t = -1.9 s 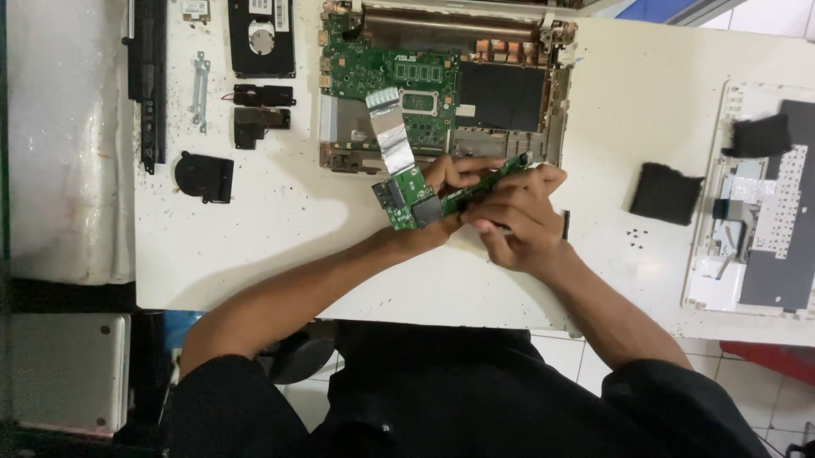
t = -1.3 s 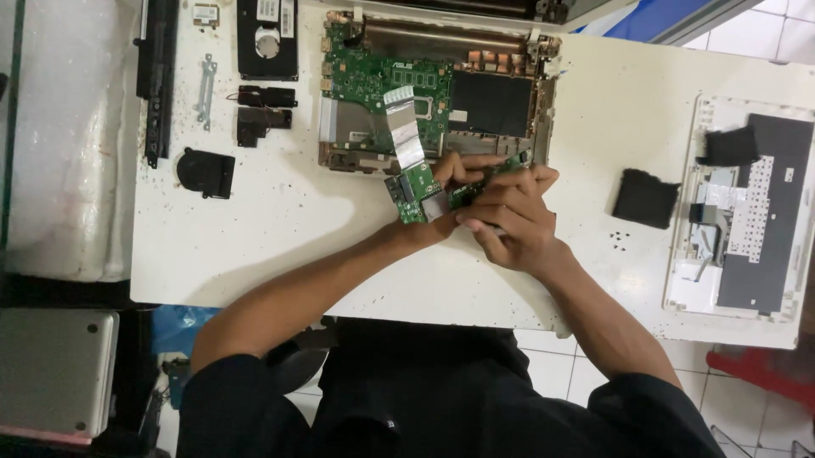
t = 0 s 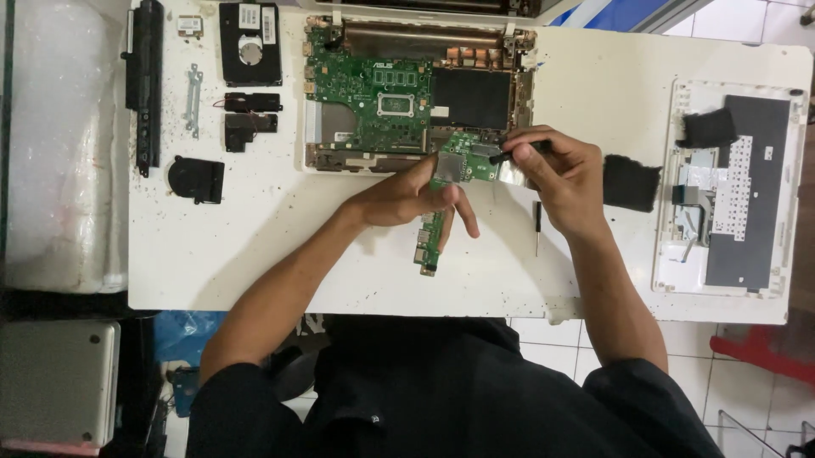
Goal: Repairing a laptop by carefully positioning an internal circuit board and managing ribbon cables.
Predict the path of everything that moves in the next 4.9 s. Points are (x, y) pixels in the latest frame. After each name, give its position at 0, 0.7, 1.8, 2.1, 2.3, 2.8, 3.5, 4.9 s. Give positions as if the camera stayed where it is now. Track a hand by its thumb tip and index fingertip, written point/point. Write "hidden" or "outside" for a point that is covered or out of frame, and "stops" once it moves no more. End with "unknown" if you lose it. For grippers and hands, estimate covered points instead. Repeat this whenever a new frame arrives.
green L-shaped circuit board with silver ribbon cable: (444, 184) (447, 186) (449, 186) (452, 189) (451, 195) (454, 207) (456, 206) (457, 200)
small black brush: (520, 151) (489, 173) (495, 175) (503, 168) (484, 176) (478, 180) (485, 180) (490, 171)
left hand: (457, 193)/(478, 185) (436, 146)/(457, 215) (434, 154)/(460, 220) (469, 176)/(478, 195) (469, 186)/(473, 199) (476, 197)/(477, 202) (481, 194)/(480, 203) (476, 188)/(476, 206)
right hand: (513, 151)/(506, 148) (468, 179)/(468, 166) (471, 170)/(475, 165) (481, 160)/(476, 156) (460, 174)/(458, 165) (456, 180)/(451, 172) (462, 178)/(461, 173) (471, 166)/(470, 158)

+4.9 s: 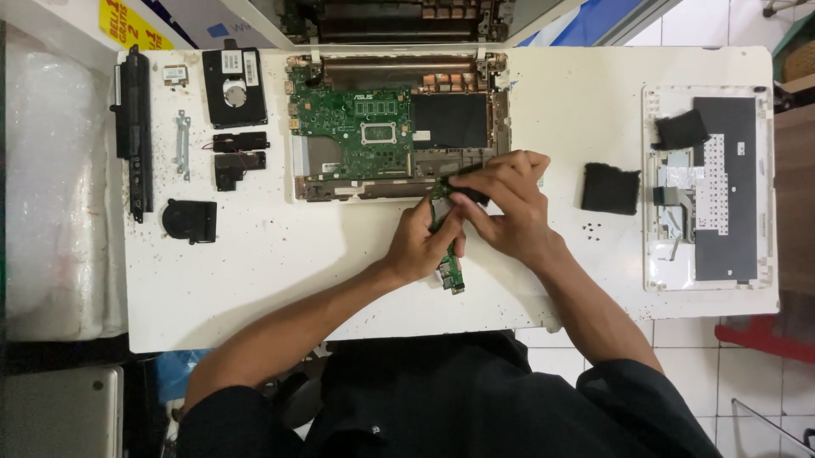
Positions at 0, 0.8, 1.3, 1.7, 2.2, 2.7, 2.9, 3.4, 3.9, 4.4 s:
green L-shaped circuit board with silver ribbon cable: (444, 223) (443, 222) (442, 218) (431, 214) (424, 222) (420, 225) stops
small black brush: (472, 195) (507, 170) (486, 175) (480, 184) (488, 171) (483, 183) (488, 181) (483, 185) stops
left hand: (461, 209)/(463, 226) (458, 207)/(460, 224) (456, 200)/(457, 225) (448, 191)/(455, 195) stops
right hand: (453, 191)/(452, 183) (490, 162)/(491, 155) (477, 179)/(470, 162) (472, 194)/(463, 179) (499, 169)/(475, 165) (483, 179)/(463, 179) (488, 182)/(471, 176) (480, 187)/(467, 178) (469, 198)/(461, 185) (476, 194)/(467, 184)

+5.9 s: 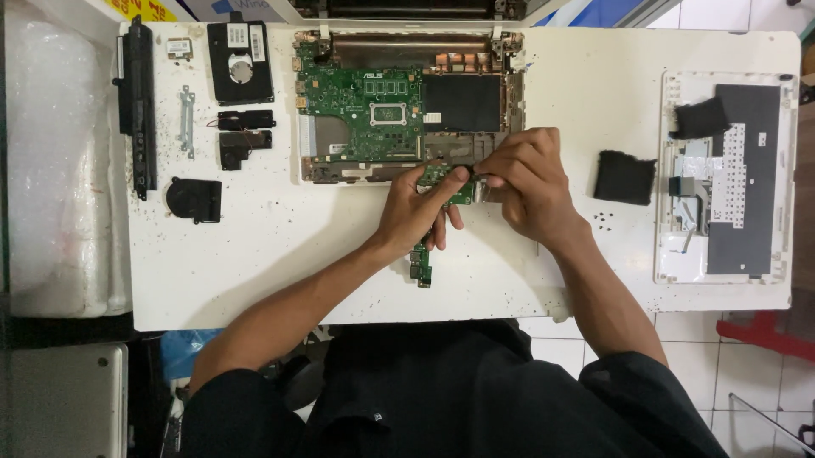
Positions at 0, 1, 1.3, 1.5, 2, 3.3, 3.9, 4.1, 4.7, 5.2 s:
green L-shaped circuit board with silver ribbon cable: (427, 212) (427, 222) (435, 217) (453, 212) (482, 218) (473, 195) (466, 182) (461, 183) (479, 195) (481, 204)
small black brush: (490, 174) (500, 176) (513, 159) (537, 135) (550, 129) (494, 182) (621, 135) (576, 143) (565, 122) (561, 91)
left hand: (465, 171)/(460, 180) (454, 171)/(457, 184) (455, 164)/(458, 185) (452, 167)/(462, 184) (469, 213)/(499, 211) (498, 225)/(454, 244) (474, 209)/(478, 177) (475, 211)/(470, 174) (465, 268)/(493, 175) (406, 161)/(499, 158)
right hand: (483, 182)/(475, 172) (477, 190)/(483, 175) (488, 170)/(495, 153) (508, 144)/(519, 125) (527, 141)/(537, 117) (474, 185)/(472, 183) (622, 121)/(598, 116) (573, 140)/(559, 129) (579, 128)/(560, 118) (544, 104)/(538, 86)

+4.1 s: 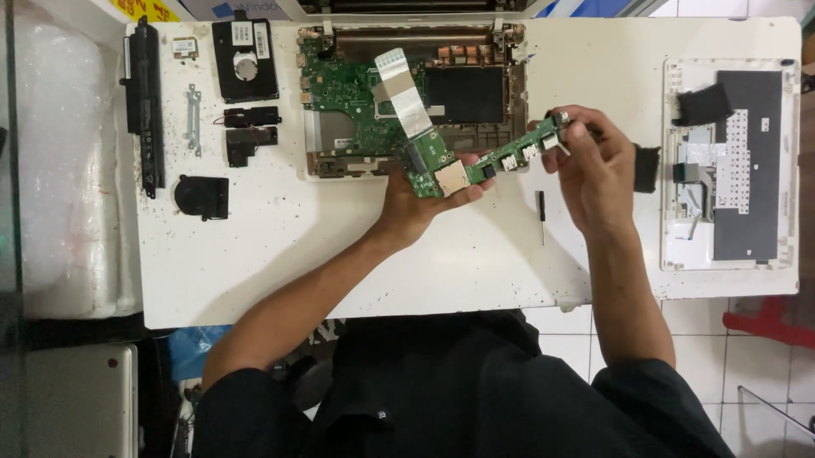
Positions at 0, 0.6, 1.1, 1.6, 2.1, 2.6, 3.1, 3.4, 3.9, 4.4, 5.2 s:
green L-shaped circuit board with silver ribbon cable: (466, 169) (484, 181) (487, 188) (471, 166) (462, 166) (458, 166) (462, 168) (458, 171) (456, 170) (433, 159) (456, 163)
small black brush: (579, 126) (567, 106) (564, 72) (475, 177) (461, 182) (464, 193) (471, 194) (468, 187) (463, 181) (464, 198) (483, 174)
left hand: (481, 197)/(475, 161) (472, 252)/(498, 159) (412, 146)/(504, 143) (389, 145)/(468, 120) (378, 155)/(455, 121) (381, 157)/(452, 124) (386, 157)/(457, 122) (384, 161)/(451, 127) (383, 159)/(455, 137) (368, 157)/(429, 128) (457, 183)/(433, 119)
right hand: (577, 123)/(562, 113) (582, 111)/(562, 103) (548, 87)/(541, 69) (450, 184)/(442, 176) (433, 181)/(432, 172) (438, 194)/(436, 189) (444, 199)/(445, 197) (449, 196)/(449, 185) (444, 188)/(443, 179) (445, 197)/(443, 193) (465, 171)/(456, 167)

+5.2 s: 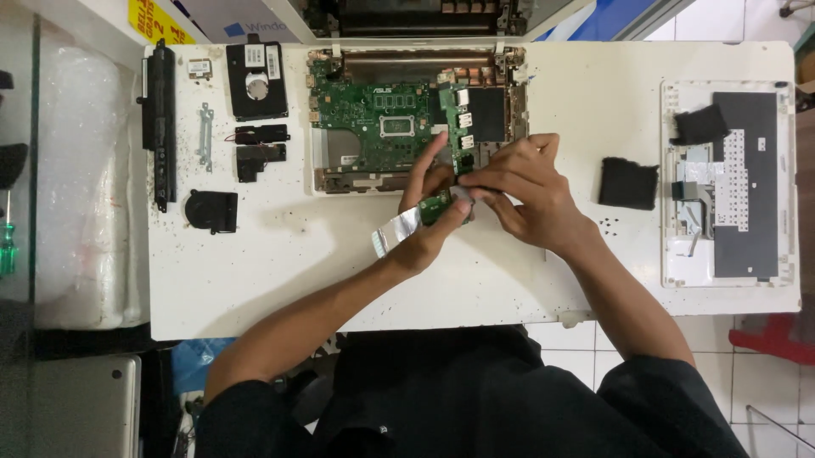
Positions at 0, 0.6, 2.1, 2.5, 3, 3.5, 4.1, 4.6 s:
green L-shaped circuit board with silver ribbon cable: (460, 181) (458, 171) (476, 184) (471, 189) (477, 197) (473, 196) (480, 200) (489, 200)
small black brush: (486, 192) (485, 180) (520, 161) (502, 170) (522, 166) (506, 181) (507, 168) (545, 142)
left hand: (461, 200)/(438, 138) (459, 192)/(442, 142) (485, 216)/(464, 151) (480, 219)/(459, 158) (487, 230)/(466, 162) (479, 230)/(459, 165) (487, 230)/(471, 165) (486, 224)/(487, 166)
right hand: (468, 189)/(460, 185) (465, 183)/(461, 174) (503, 154)/(490, 150) (486, 168)/(475, 163) (514, 163)/(499, 164) (486, 181)/(476, 176) (491, 166)/(479, 158) (541, 138)/(518, 131)

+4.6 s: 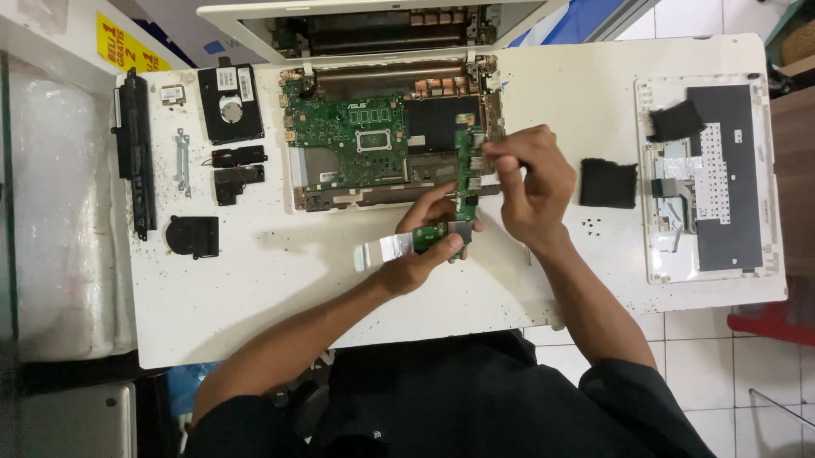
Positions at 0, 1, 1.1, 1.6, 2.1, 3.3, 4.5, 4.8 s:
green L-shaped circuit board with silver ribbon cable: (462, 216) (423, 189) (412, 180) (410, 181) (423, 190) (429, 187) (431, 203) (434, 205)
small black brush: (509, 159) (532, 148) (524, 155) (523, 151) (462, 205) (482, 194) (482, 199) (482, 205)
left hand: (459, 240)/(459, 182) (415, 224)/(421, 152) (419, 210)/(412, 149) (441, 206)/(437, 160) (448, 209)/(437, 172) (460, 210)/(444, 176) (455, 222)/(447, 192) (453, 225)/(444, 193)
right hand: (504, 156)/(483, 149) (530, 147)/(520, 140) (511, 156)/(502, 147) (520, 152)/(508, 141) (439, 211)/(438, 199) (454, 188)/(458, 187) (464, 207)/(464, 197) (453, 216)/(461, 206)

